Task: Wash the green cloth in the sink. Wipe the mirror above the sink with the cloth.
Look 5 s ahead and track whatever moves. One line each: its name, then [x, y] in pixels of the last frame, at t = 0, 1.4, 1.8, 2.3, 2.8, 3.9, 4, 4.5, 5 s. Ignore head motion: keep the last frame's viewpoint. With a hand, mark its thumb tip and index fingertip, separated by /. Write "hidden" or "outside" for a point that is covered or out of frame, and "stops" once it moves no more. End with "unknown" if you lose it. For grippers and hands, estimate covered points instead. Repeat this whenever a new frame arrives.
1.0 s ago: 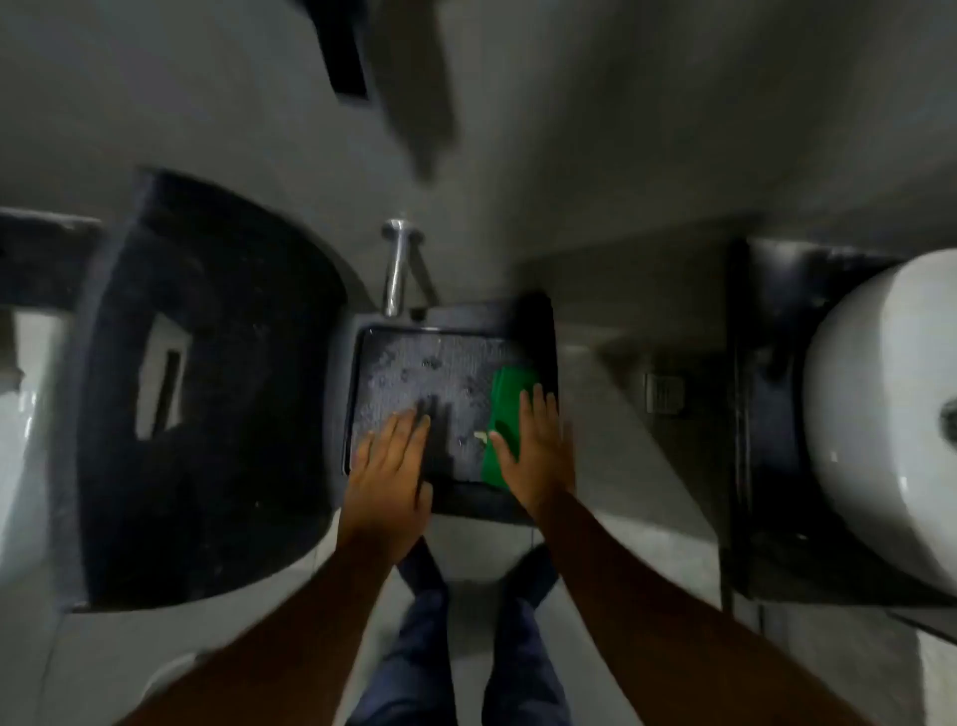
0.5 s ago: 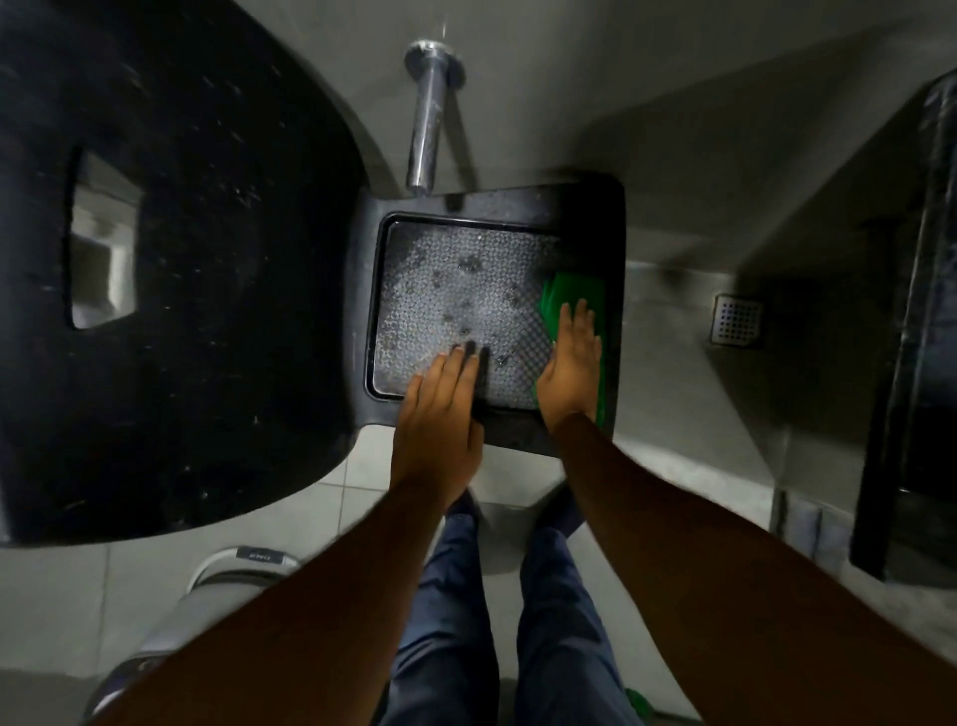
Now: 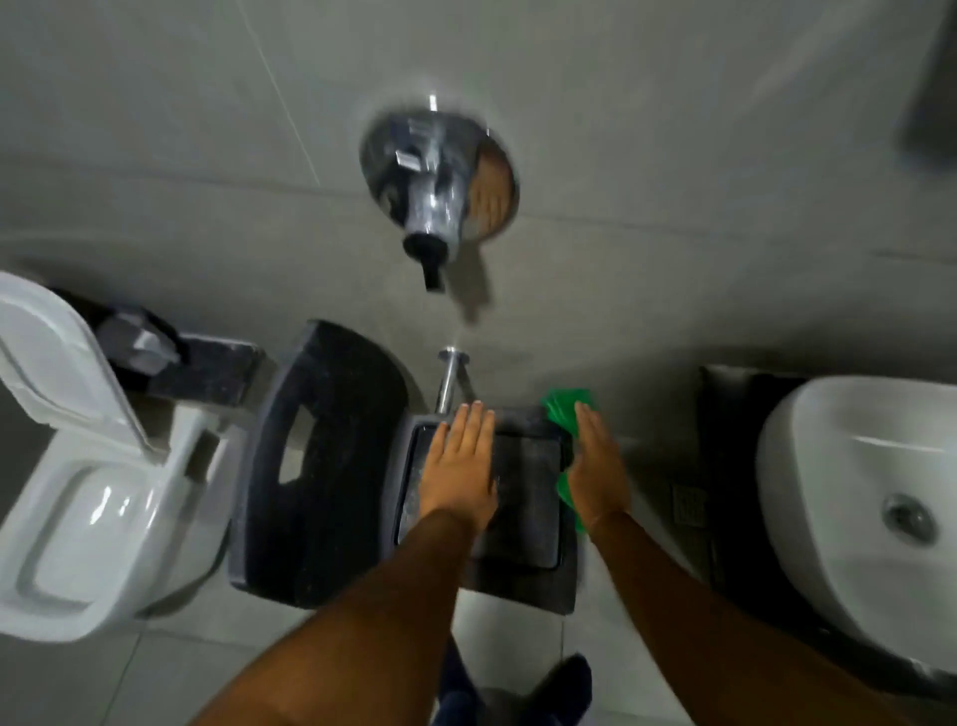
green cloth: [568, 442] hidden outside outside hidden hidden hidden hidden outside

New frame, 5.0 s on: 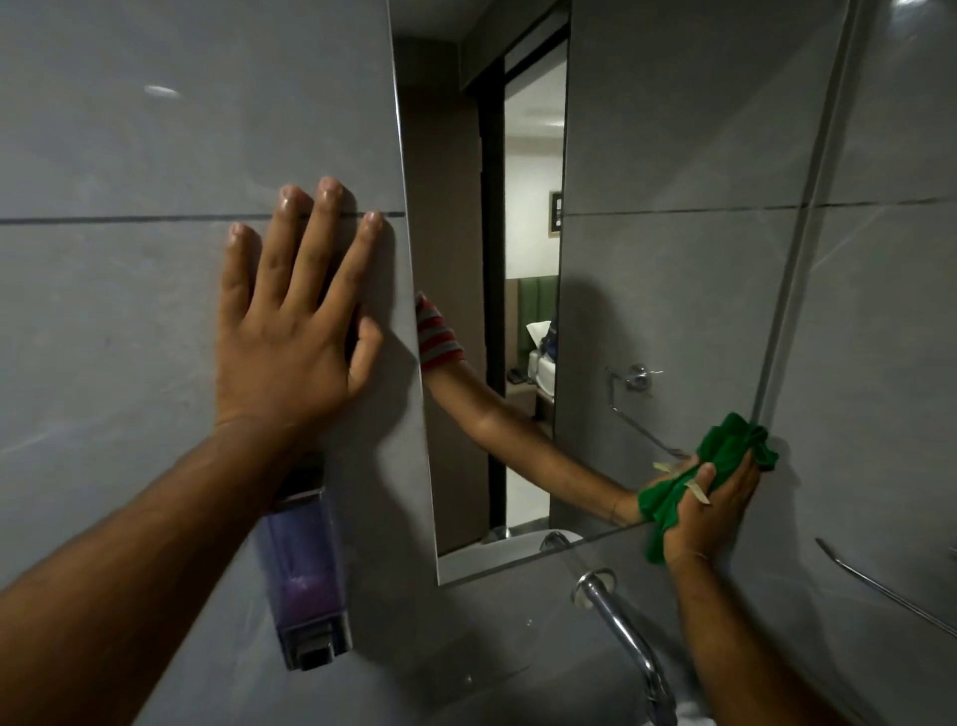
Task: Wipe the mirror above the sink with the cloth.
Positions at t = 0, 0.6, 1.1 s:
green cloth: [709, 472] [651, 327] outside
left hand: [371, 313]/[352, 214] [326, 327]/[287, 201] outside
right hand: [710, 470]/[743, 465] [638, 332]/[666, 293] outside/[43, 195]

